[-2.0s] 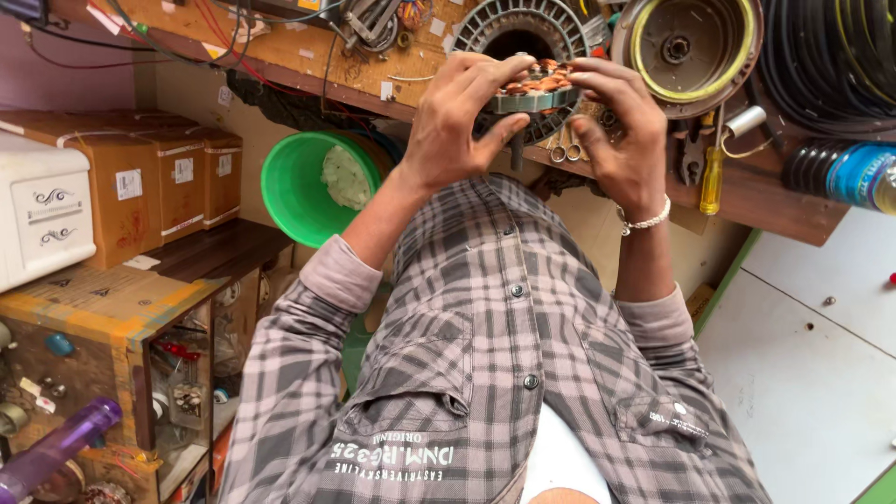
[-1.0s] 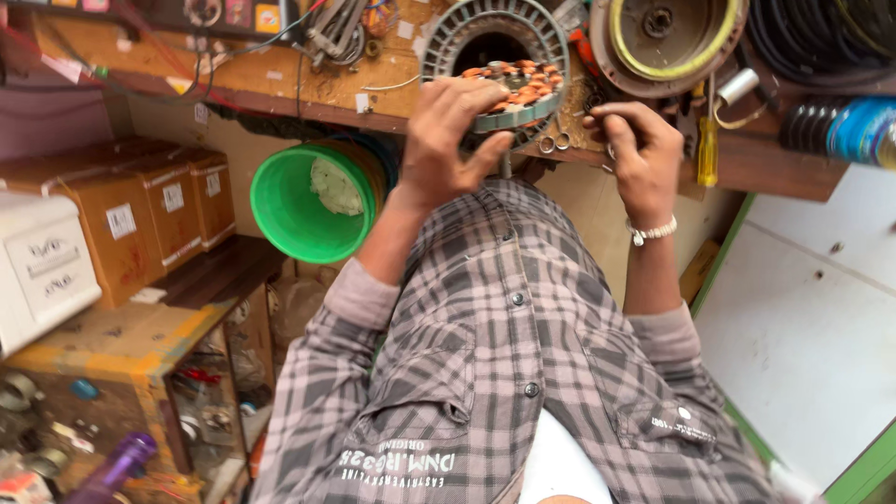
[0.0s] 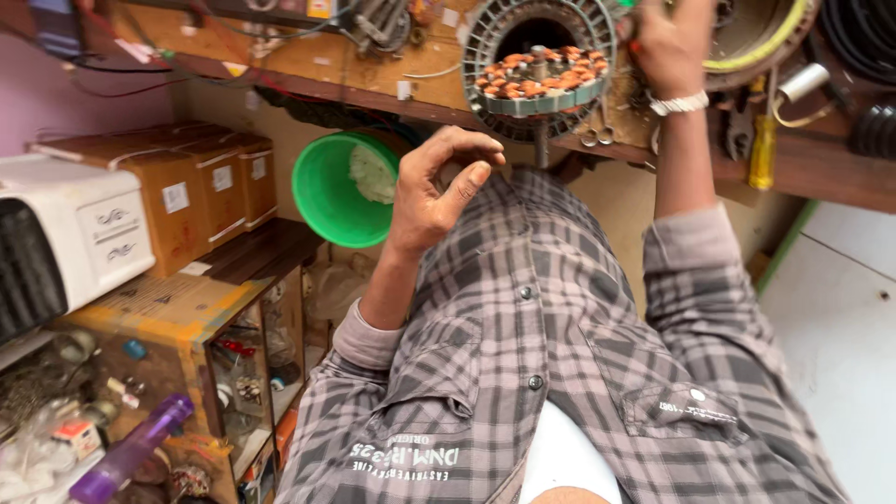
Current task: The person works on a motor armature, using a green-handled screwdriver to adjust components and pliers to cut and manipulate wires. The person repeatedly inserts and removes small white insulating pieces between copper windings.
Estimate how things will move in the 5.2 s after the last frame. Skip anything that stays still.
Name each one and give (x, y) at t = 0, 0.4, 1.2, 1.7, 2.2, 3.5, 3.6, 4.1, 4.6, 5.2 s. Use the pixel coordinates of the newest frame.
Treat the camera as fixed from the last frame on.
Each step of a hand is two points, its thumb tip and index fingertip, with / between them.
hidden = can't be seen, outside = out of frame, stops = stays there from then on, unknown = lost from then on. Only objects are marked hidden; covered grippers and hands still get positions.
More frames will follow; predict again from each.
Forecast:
motor armature with copper windings: (542, 84) (574, 87) (603, 88) (608, 81) (602, 85) (573, 103) (581, 84) stops
green-handled screwdriver: (626, 7) (704, 165) (603, 155) (603, 147) (600, 143) hidden hidden hidden outside hidden
steel scissors: (599, 120) (599, 120) (599, 120) (599, 120) (599, 120) (599, 120) (599, 120) (599, 120) (613, 140) (645, 212)
small white insulating piece: hidden hidden hidden hidden hidden (560, 38) (550, 16) (511, 78) (541, 109) (646, 153)
left hand: (488, 165)/(496, 145) (557, 132)/(564, 79) (582, 130)/(619, 71) (590, 128)/(625, 90) (582, 132)/(624, 104) (570, 4)/(566, 15) outside/(534, 6) (502, 82)/(522, 58) (521, 107)/(534, 93) (640, 145)/(644, 143)
right hand: outside (711, 166)/(713, 130) (578, 170)/(589, 130) (584, 158)/(597, 123) (586, 153)/(603, 124) (638, 47)/(662, 12) (684, 66)/(698, 41) (608, 132)/(630, 111) (609, 164)/(642, 124) (595, 280)/(593, 220)

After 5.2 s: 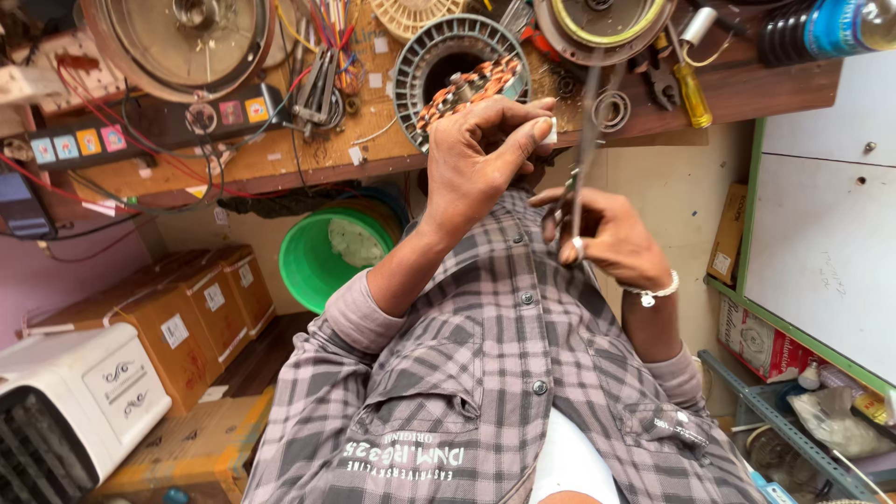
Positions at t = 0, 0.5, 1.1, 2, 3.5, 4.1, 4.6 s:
steel scissors: (578, 182) (561, 181) (580, 180) (556, 178) (582, 205) (701, 144) (726, 182)
small white insulating piece: (550, 130) (554, 121) (546, 101) (530, 146) (509, 136) (550, 155) (577, 188)
left hand: (541, 125)/(546, 123) (546, 115)/(551, 110) (534, 89)/(538, 82) (514, 145)/(519, 121) (497, 124)/(504, 121) (545, 164)/(551, 156) (565, 197)/(569, 171)
right hand: (559, 258)/(542, 206) (539, 278)/(522, 217) (550, 246)/(545, 203) (540, 266)/(506, 205) (556, 278)/(552, 246) (564, 164)/(591, 129) (591, 193)/(614, 140)

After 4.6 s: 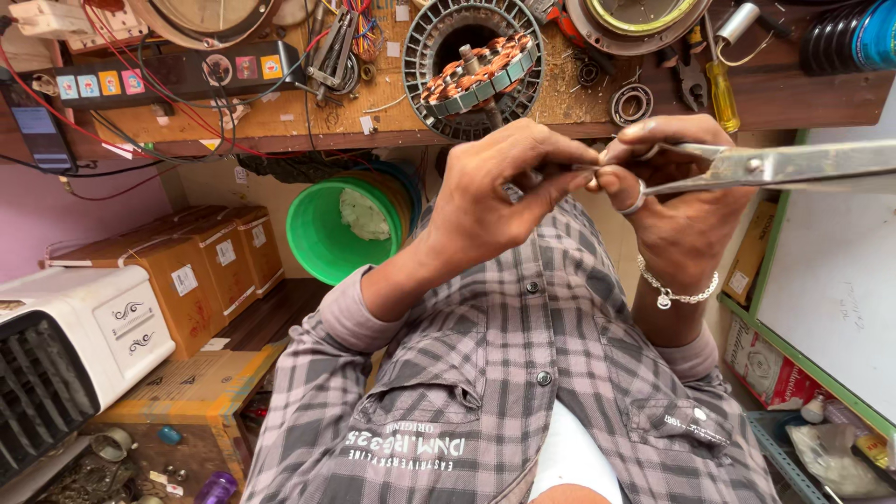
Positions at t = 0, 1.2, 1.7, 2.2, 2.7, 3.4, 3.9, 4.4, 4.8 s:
motor armature with copper windings: (479, 77) (479, 77) (479, 77) (479, 77) (479, 77) (455, 49) (446, 50) stops
steel scissors: (756, 167) (546, 178) (578, 86) (550, 73) hidden hidden hidden hidden hidden
small white insulating piece: (594, 168) (527, 121) (500, 174) (497, 176) (558, 148) (492, 75) (483, 68) (466, 36) (457, 47)
left hand: (581, 175)/(588, 148) (518, 108)/(523, 110) (489, 171)/(495, 165) (482, 171)/(494, 172) (511, 173)/(516, 174) (470, 62)/outside (462, 58)/(439, 13) stops
right hand: (609, 173)/(639, 121) (533, 281)/(511, 220) (570, 133)/(605, 120) (554, 153)/(536, 126) (568, 143)/(563, 139) (495, 65)/(501, 62) (490, 61)/(500, 56) (474, 29)/(471, 25) (471, 33)/(459, 34)

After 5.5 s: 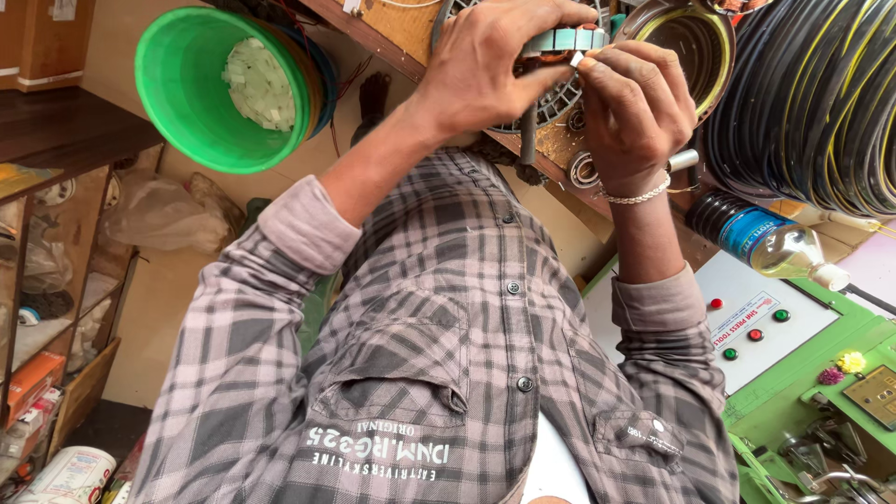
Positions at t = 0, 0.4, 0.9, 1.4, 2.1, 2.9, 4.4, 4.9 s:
motor armature with copper windings: (559, 45) (555, 52) (560, 43) (559, 50) (547, 52) (575, 42) (592, 34) (603, 38)
small white insulating piece: (577, 60) (573, 65) (578, 58) (577, 62) (583, 63) (585, 60) (595, 46) (602, 51)
left hand: (570, 68)/(586, 14) (565, 67)/(578, 27) (558, 85)/outside outside/(571, 14) (565, 30)/(575, 26) (565, 62)/outside (563, 46)/(602, 1) (560, 53)/(588, 14)
right hand: (584, 60)/(591, 65) (581, 63)/(591, 69) (586, 59)/(592, 56) (588, 77)/(592, 66) (590, 75)/(594, 72) (595, 72)/(597, 64) (606, 52)/(606, 45) (609, 65)/(610, 56)

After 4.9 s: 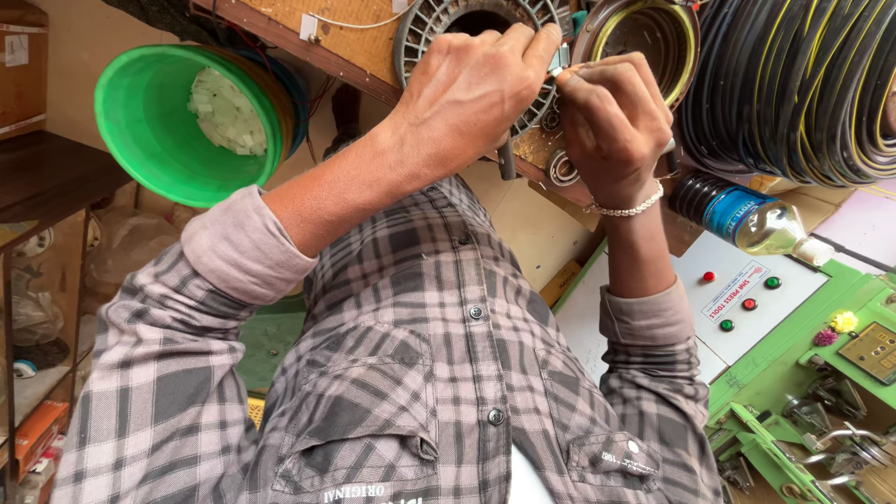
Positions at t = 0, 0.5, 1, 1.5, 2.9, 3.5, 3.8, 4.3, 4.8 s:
motor armature with copper windings: (557, 60) (558, 52) (557, 52) (556, 54) (510, 106) (511, 114) (516, 110) (512, 105) (517, 100)
small white insulating piece: (557, 73) (559, 66) (561, 60) (560, 63) (521, 126) stops
left hand: (516, 72)/(539, 34) (521, 66)/(533, 40) (513, 61)/(534, 38) (508, 68)/(535, 39) (512, 145)/(519, 80) (513, 145)/(530, 80) (516, 134)/(523, 80) (519, 120)/(520, 74) (519, 120)/(520, 74)
right hand: (567, 84)/(566, 78) (563, 70)/(555, 61) (575, 66)/(574, 60) (573, 73)/(569, 65) (519, 126)/(537, 66) (511, 147)/(544, 80) (515, 133)/(546, 79) (514, 122)/(545, 75) (514, 121)/(546, 79)

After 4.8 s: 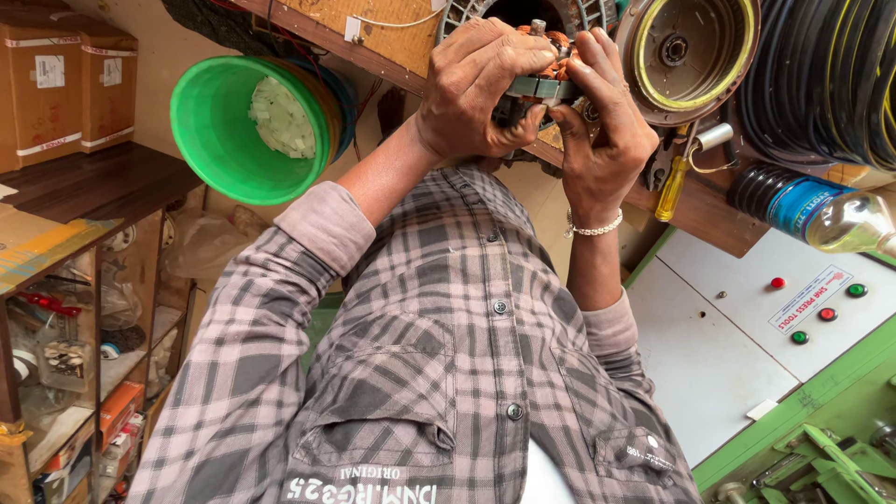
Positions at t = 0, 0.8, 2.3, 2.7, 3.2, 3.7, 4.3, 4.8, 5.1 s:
motor armature with copper windings: (540, 78) (545, 76) (556, 65) (560, 73) (560, 66) (556, 77) (554, 71) (551, 78) (550, 70)
left hand: (545, 100)/(545, 54) (553, 108)/(554, 53) (564, 99)/(562, 46) (568, 101)/(567, 50) (573, 98)/(582, 54) (569, 115)/(572, 55) (561, 102)/(571, 63) (549, 108)/(555, 54) (557, 105)/(554, 58)
right hand: (541, 102)/(573, 58) (549, 109)/(573, 61) (559, 97)/(586, 54) (575, 94)/(589, 65) (594, 83)/(585, 69) (597, 114)/(581, 80) (601, 118)/(579, 83) (546, 101)/(577, 65) (554, 100)/(582, 49)

